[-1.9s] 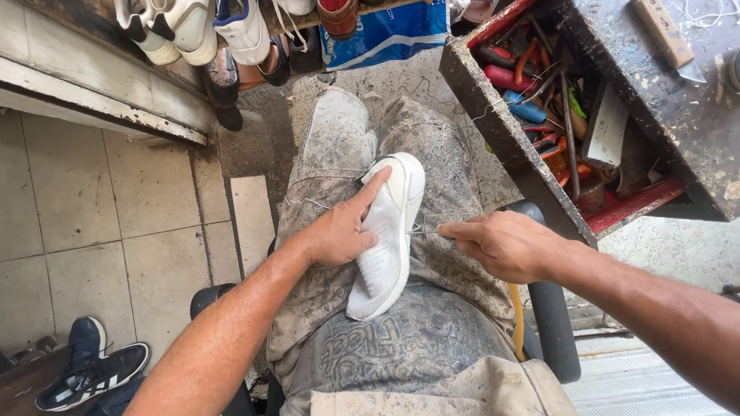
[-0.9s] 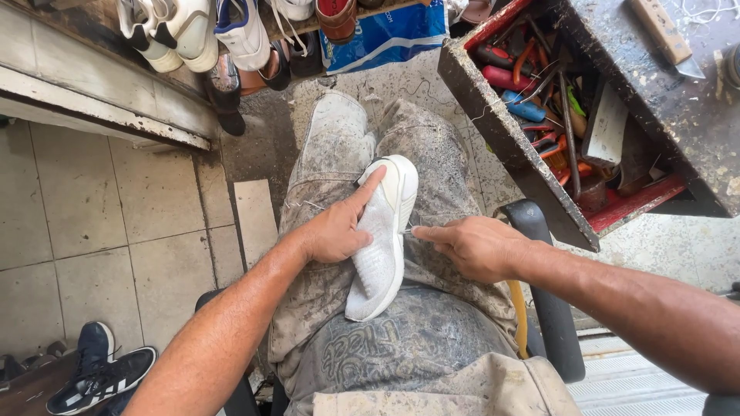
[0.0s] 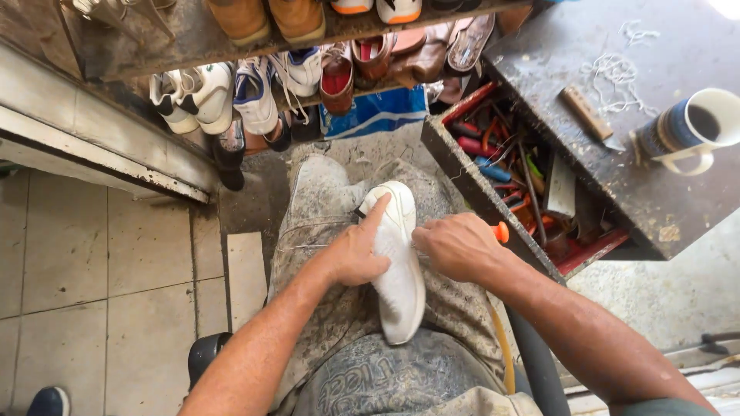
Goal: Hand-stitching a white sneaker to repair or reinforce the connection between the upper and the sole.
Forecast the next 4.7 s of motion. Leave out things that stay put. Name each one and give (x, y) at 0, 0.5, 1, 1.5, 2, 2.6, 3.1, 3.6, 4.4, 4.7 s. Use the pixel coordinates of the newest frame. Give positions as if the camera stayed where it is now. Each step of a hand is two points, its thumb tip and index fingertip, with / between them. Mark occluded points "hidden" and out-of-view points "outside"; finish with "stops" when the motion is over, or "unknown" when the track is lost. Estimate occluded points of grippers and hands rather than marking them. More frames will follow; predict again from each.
orange-handled stitching awl: (496, 233) (497, 238) (501, 239) (501, 240) (500, 243) stops
white stitching thread: (310, 246) (310, 246) (304, 242) (296, 238) (312, 248) (312, 249) (310, 246) (317, 248) (293, 242) (297, 243)
left hand: (385, 264)/(386, 196) (399, 271)/(396, 199) (369, 234)/(373, 225) (361, 230)/(365, 237) (385, 249)/(390, 256) (381, 254)/(386, 260) (379, 262)/(385, 269) (388, 254)/(387, 261) (362, 222)/(367, 233) (367, 216)/(370, 225)
right hand: (432, 242)/(434, 250) (423, 252)/(436, 255) stops

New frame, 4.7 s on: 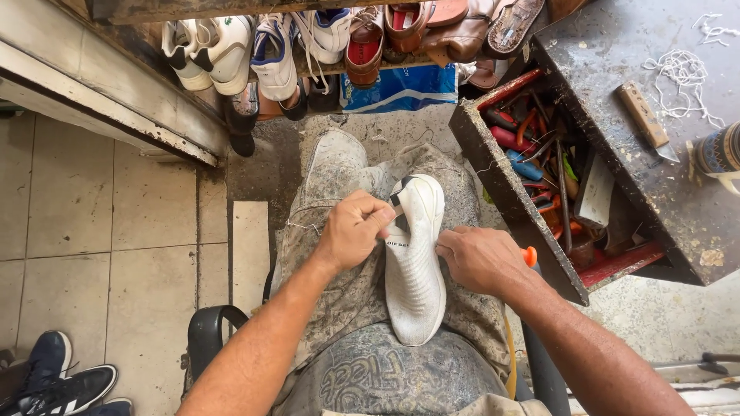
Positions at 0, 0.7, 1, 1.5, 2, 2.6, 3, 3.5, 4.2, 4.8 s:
orange-handled stitching awl: (527, 257) (528, 257) (526, 256) (526, 255) (526, 255) (529, 245) (531, 239) (560, 232) (575, 245) hidden
white stitching thread: (309, 226) (308, 227) (320, 231) (319, 231) (320, 232) (325, 232) (329, 233) (453, 244) (460, 243) (422, 279)
left hand: (387, 207)/(390, 217) (394, 218)/(403, 218) (425, 246)/(409, 253) (434, 265)/(395, 255) (428, 268)/(396, 260) (427, 268)/(396, 257) (432, 269)/(399, 255) (431, 269)/(402, 249) (430, 267)/(399, 250) (418, 259)/(394, 254)
right hand: (441, 248)/(454, 257) (439, 249)/(453, 258) (439, 249)/(453, 257) (439, 250)/(450, 258) (440, 251)/(448, 259) (439, 257)/(443, 260) (431, 263)/(460, 252) (434, 256)/(497, 254) (446, 254)/(506, 256) (454, 307)/(435, 286)

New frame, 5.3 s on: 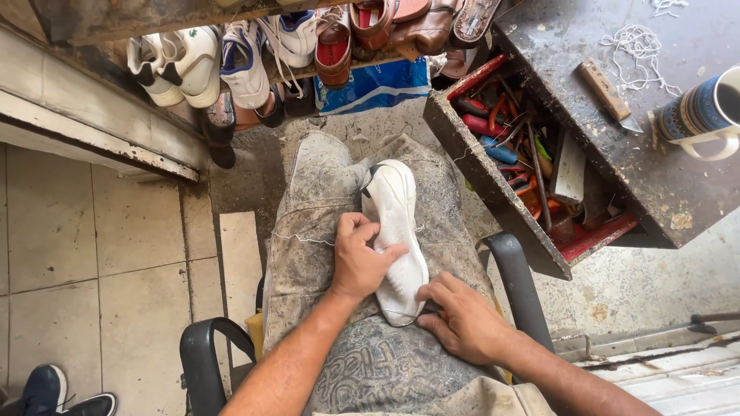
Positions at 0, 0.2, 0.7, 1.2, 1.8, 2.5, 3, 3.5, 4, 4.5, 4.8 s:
white knit sneaker: (399, 242) (397, 240) (397, 241) (394, 241) (398, 242) (398, 243) (396, 240) (382, 243) stops
white stitching thread: (419, 231) (419, 228) (428, 235) (421, 232) (424, 232) (418, 230) (432, 217) (421, 226) (405, 229) (404, 231) (408, 224)
left hand: (405, 251)/(380, 234) (400, 249)/(379, 229) (404, 248)/(373, 228) (355, 229)/(357, 221) (395, 215)/(399, 206) (397, 224)/(403, 205) (385, 220)/(394, 204) (371, 226)/(383, 209) stops
right hand: (420, 319)/(420, 303) (448, 294)/(434, 281) (450, 250)/(441, 244) (440, 242)/(433, 238) (445, 243)/(439, 239) (430, 236)/(422, 232) (450, 236)/(442, 231) (440, 255)/(441, 242) (435, 269)/(431, 261) (410, 237)/(408, 227) (422, 232)/(416, 221)

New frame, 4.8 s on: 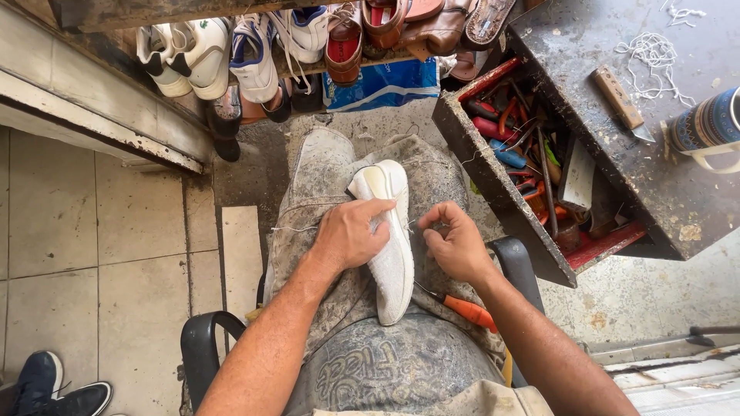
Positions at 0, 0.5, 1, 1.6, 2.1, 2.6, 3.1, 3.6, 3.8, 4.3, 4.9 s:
left hand: (384, 224)/(396, 207) (383, 225)/(395, 208) (388, 226)/(401, 208) (385, 228)/(400, 210) (385, 228)/(396, 208) (391, 229)/(401, 214) (412, 234)/(410, 218) (358, 208)/(367, 199) (332, 198)/(330, 184) (419, 202)/(427, 192) (386, 189)/(386, 162)
right hand: (430, 235)/(424, 224) (429, 231)/(431, 219) (431, 250)/(440, 238) (435, 239)/(440, 228) (423, 224)/(400, 218) (423, 233)/(419, 234) (431, 228)/(431, 232) (437, 232)/(436, 236) (438, 229)/(436, 232) (445, 233)/(443, 230) (429, 235)/(429, 231)

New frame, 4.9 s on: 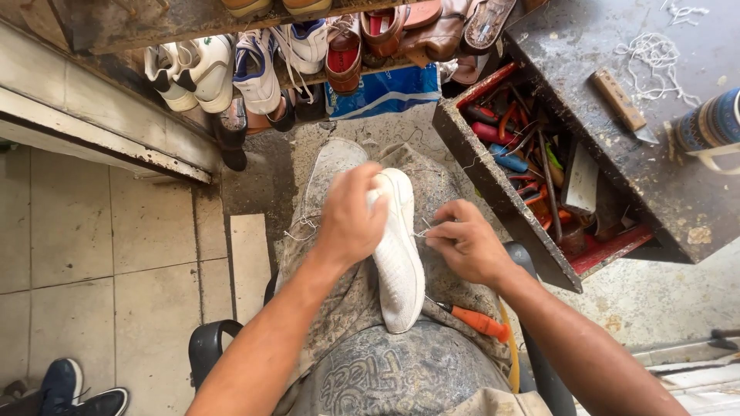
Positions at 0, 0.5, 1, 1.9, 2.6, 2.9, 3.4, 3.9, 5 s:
wooden-handled knife: (622, 104) (622, 104) (622, 104) (622, 104) (622, 104) (622, 104) (622, 104) (615, 97) (411, 267)
white stitching thread: (421, 230) (422, 233) (316, 271) (296, 283) (288, 285) (291, 239) (291, 239) hidden (309, 239)
left hand: (383, 197)/(382, 170) (369, 256)/(370, 273) (221, 284)/(211, 307) (174, 295)/(183, 328) (150, 299)/(157, 338) (181, 295)/(151, 282) (390, 227)/(361, 187) (377, 224)/(381, 173) (377, 256)/(393, 249)
right hand: (429, 241)/(429, 237) (438, 240)/(439, 239) (439, 241)/(442, 246) (390, 260)/(419, 240) (392, 258)/(410, 242) (439, 259)/(448, 226) (520, 231)/(528, 210) (618, 120)/(619, 106) (406, 274)/(413, 266)

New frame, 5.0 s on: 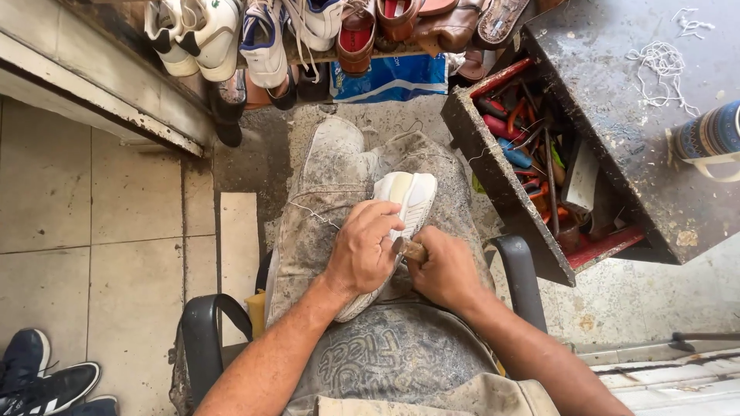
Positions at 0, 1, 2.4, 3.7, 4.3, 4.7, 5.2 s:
white knit sneaker: (391, 237) (396, 235) (400, 247) (398, 225) (398, 228) (416, 207) (432, 207)
wooden-handled knife: (415, 251) (456, 241) (534, 246) (452, 197) (432, 211) (545, 218) (502, 191)
white stitching thread: (317, 215) (317, 214) (311, 216) (310, 211) (308, 211) (298, 209) (298, 223)
left hand: (387, 235)/(402, 230) (405, 230)/(398, 240) (396, 241)/(384, 213) (401, 222)/(388, 221) (391, 230)/(385, 235) (401, 202)/(392, 209) (390, 220)/(397, 216)
right hand: (409, 257)/(417, 250) (441, 245)/(441, 234) (537, 244)/(521, 239) (451, 192)/(456, 184) (417, 209)/(425, 200) (499, 203)/(541, 199) (492, 182)/(507, 176)

